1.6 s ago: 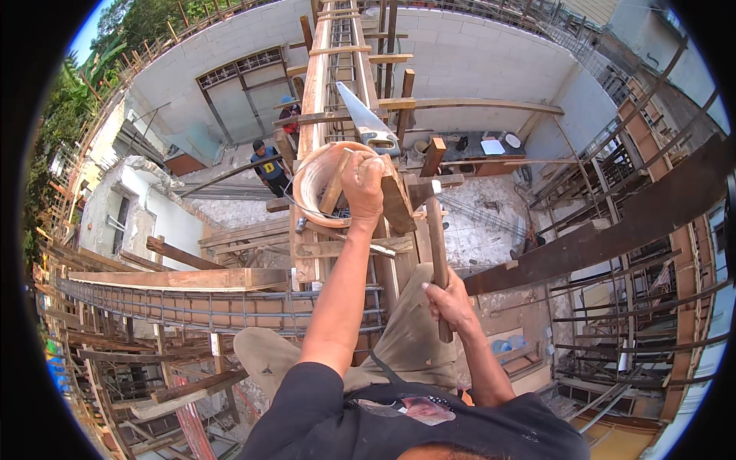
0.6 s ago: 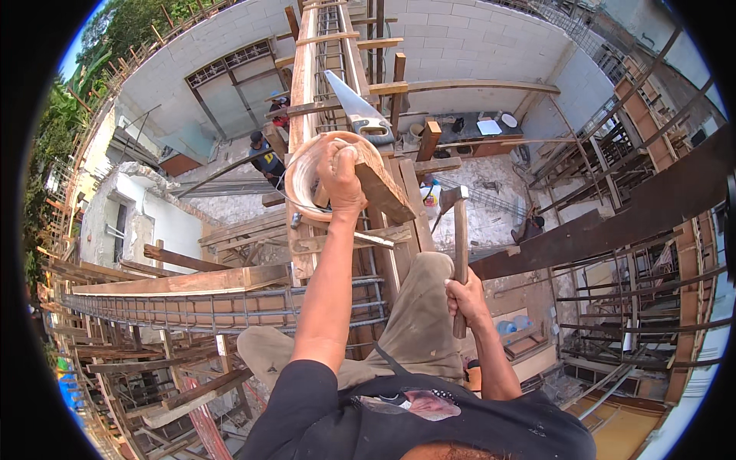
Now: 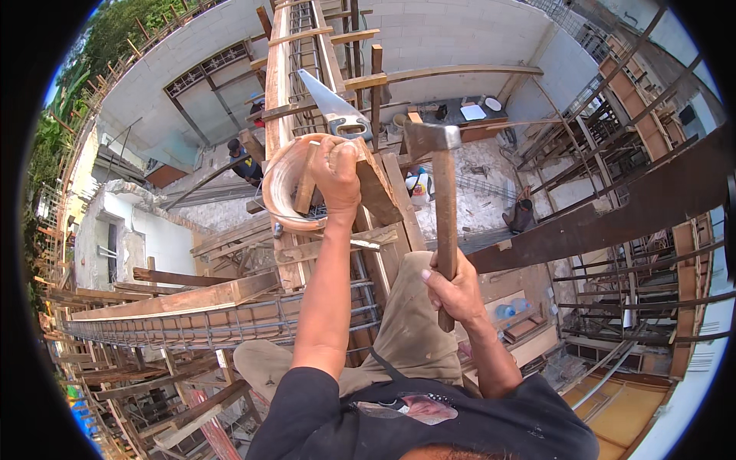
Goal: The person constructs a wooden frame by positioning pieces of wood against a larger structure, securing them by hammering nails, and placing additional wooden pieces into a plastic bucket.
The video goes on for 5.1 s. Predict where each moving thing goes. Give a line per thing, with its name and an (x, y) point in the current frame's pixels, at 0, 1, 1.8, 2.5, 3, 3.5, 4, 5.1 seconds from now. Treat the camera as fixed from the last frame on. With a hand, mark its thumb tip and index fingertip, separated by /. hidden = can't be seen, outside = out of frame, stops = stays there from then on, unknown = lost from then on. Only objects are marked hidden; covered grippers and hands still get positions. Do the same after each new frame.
wooden-handled hatchet: (445, 198) (415, 230) (627, 286) (548, 238) (436, 211) (414, 228) (425, 240) (510, 247)
short dark wooden plank: (373, 184) (375, 181) (372, 180) (369, 190) (374, 195) (378, 197) (378, 197) (374, 202)
left hand: (347, 148)/(350, 147) (345, 138)/(347, 139) (356, 132)/(357, 134) (331, 157)/(336, 155) (343, 165)/(347, 160) (353, 170)/(354, 164) (353, 182)/(357, 176) (348, 184)/(350, 174)
right hand: (428, 273)/(435, 268) (415, 279)/(417, 272) (477, 261)/(493, 252) (441, 279)/(451, 269) (415, 288)/(419, 284) (414, 289)/(412, 278) (417, 300)/(417, 289) (430, 291)/(434, 279)

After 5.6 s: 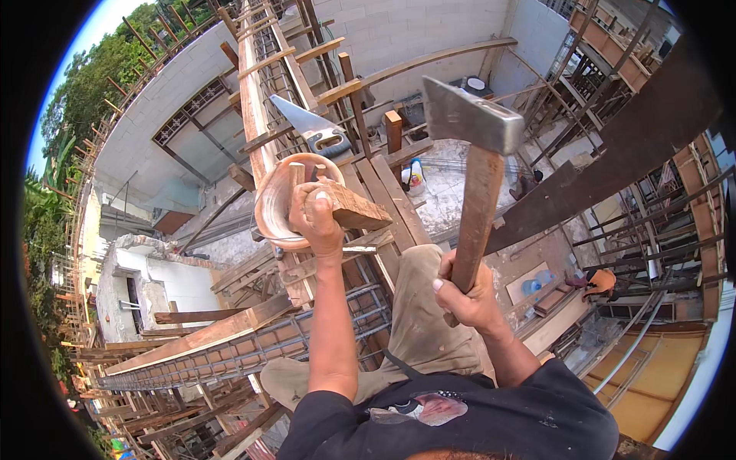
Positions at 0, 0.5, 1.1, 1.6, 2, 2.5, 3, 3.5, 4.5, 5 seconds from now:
wooden-handled hatchet: (481, 184) (486, 201) (404, 235) (410, 226) (397, 228) (424, 216) (448, 188) (495, 202) (425, 225) (432, 225)
short dark wooden plank: (354, 207) (355, 207) (356, 208) (355, 207) (354, 207) (358, 206) (353, 200) (357, 190) (403, 267) (346, 206)
left hand: (320, 199)/(323, 188) (324, 200)/(325, 187) (324, 192)/(326, 181) (326, 199)/(326, 187) (328, 201)/(331, 189) (327, 197)/(329, 186) (325, 179)/(325, 172) (326, 159)/(326, 156) (400, 291)/(374, 266) (345, 218)/(317, 176)
right hand: (436, 284)/(441, 271) (425, 283)/(430, 275) (411, 288)/(407, 279) (417, 295)/(417, 287) (408, 306)/(410, 298) (429, 299)/(430, 289) (427, 282)/(431, 275) (430, 269)/(433, 263) (417, 284)/(419, 259) (436, 285)/(443, 259)

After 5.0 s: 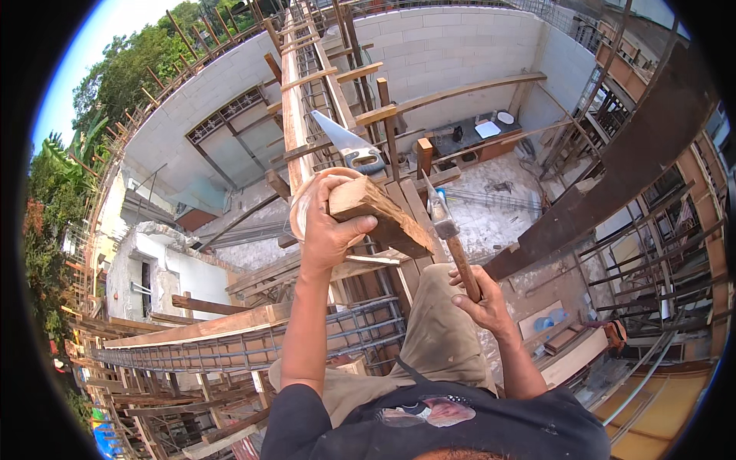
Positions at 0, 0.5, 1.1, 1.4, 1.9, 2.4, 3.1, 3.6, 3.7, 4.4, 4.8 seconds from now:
wooden-handled hatchet: (452, 242) (443, 239) (570, 251) (433, 240) (521, 227) (612, 306) (444, 242) (458, 214) (626, 284) (427, 246) (434, 255)
short dark wooden plank: (379, 214) (384, 228) (386, 230) (382, 230) (382, 228) stops
left hand: (378, 224)/(357, 186) (387, 243)/(372, 212) (387, 245)/(374, 217) (384, 247)/(370, 219) (385, 245)/(370, 216) (388, 240)/(372, 215) (388, 241)/(375, 215) (384, 244)/(370, 216) (387, 239)/(373, 212) stops
right hand: (452, 296)/(460, 274) (442, 309)/(448, 288) (461, 304)/(469, 290) (436, 309)/(444, 301) (452, 300)/(461, 291) (482, 296)/(496, 285) (441, 305)/(446, 293) (441, 299)/(446, 283) (479, 286)/(495, 280) (430, 308)/(435, 300) (435, 304)/(437, 296)

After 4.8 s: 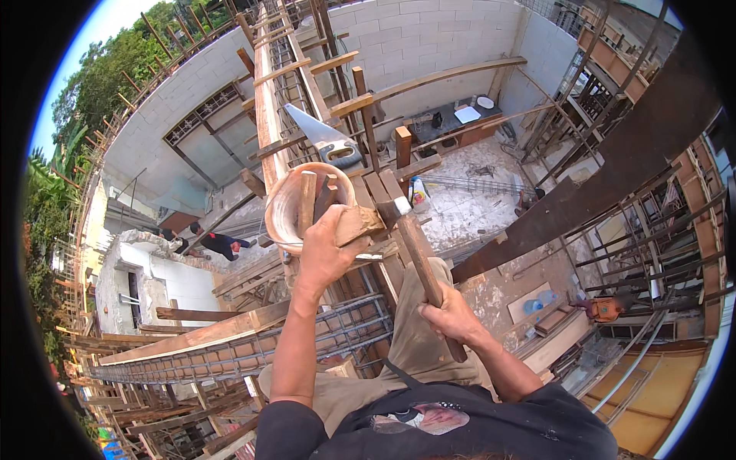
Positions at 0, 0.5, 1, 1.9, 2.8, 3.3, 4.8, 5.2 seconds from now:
wooden-handled hatchet: (419, 253) (432, 253) (449, 233) (424, 223) (446, 254) (443, 255) (571, 251) (474, 244)
short dark wooden plank: (360, 224) (362, 226) (360, 228) (359, 233) (361, 236) (363, 241) stops
left hand: (368, 239)/(353, 212) (359, 231)/(343, 204) (357, 246)/(343, 218) (358, 249)/(342, 223) (357, 255)/(341, 225) (361, 263)/(347, 234) stops
right hand: (422, 304)/(423, 295) (435, 299)/(433, 290) (440, 304)/(442, 293) (424, 303)/(427, 295) (439, 311)/(442, 304) (437, 317)/(440, 309) (462, 324)/(469, 314) (446, 333)/(452, 325)

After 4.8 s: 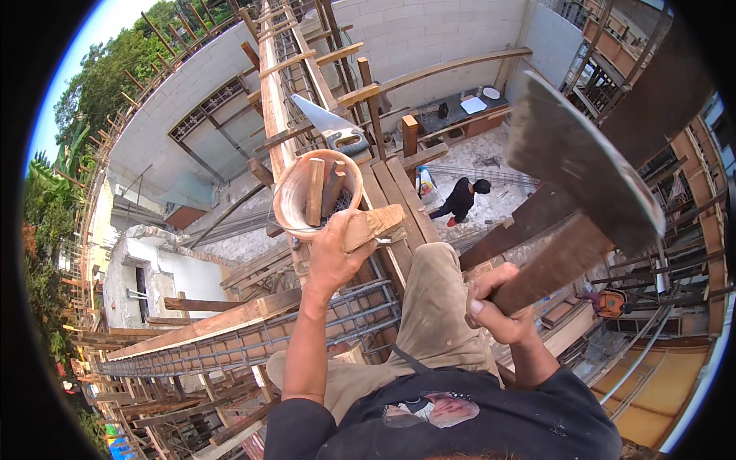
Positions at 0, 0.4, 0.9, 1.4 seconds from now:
wooden-handled hatchet: (578, 230) (483, 224) (546, 259) (492, 258)
right hand: (471, 303)/(478, 293) (455, 314)/(461, 306) (452, 312)/(460, 306) (444, 311)/(449, 302)

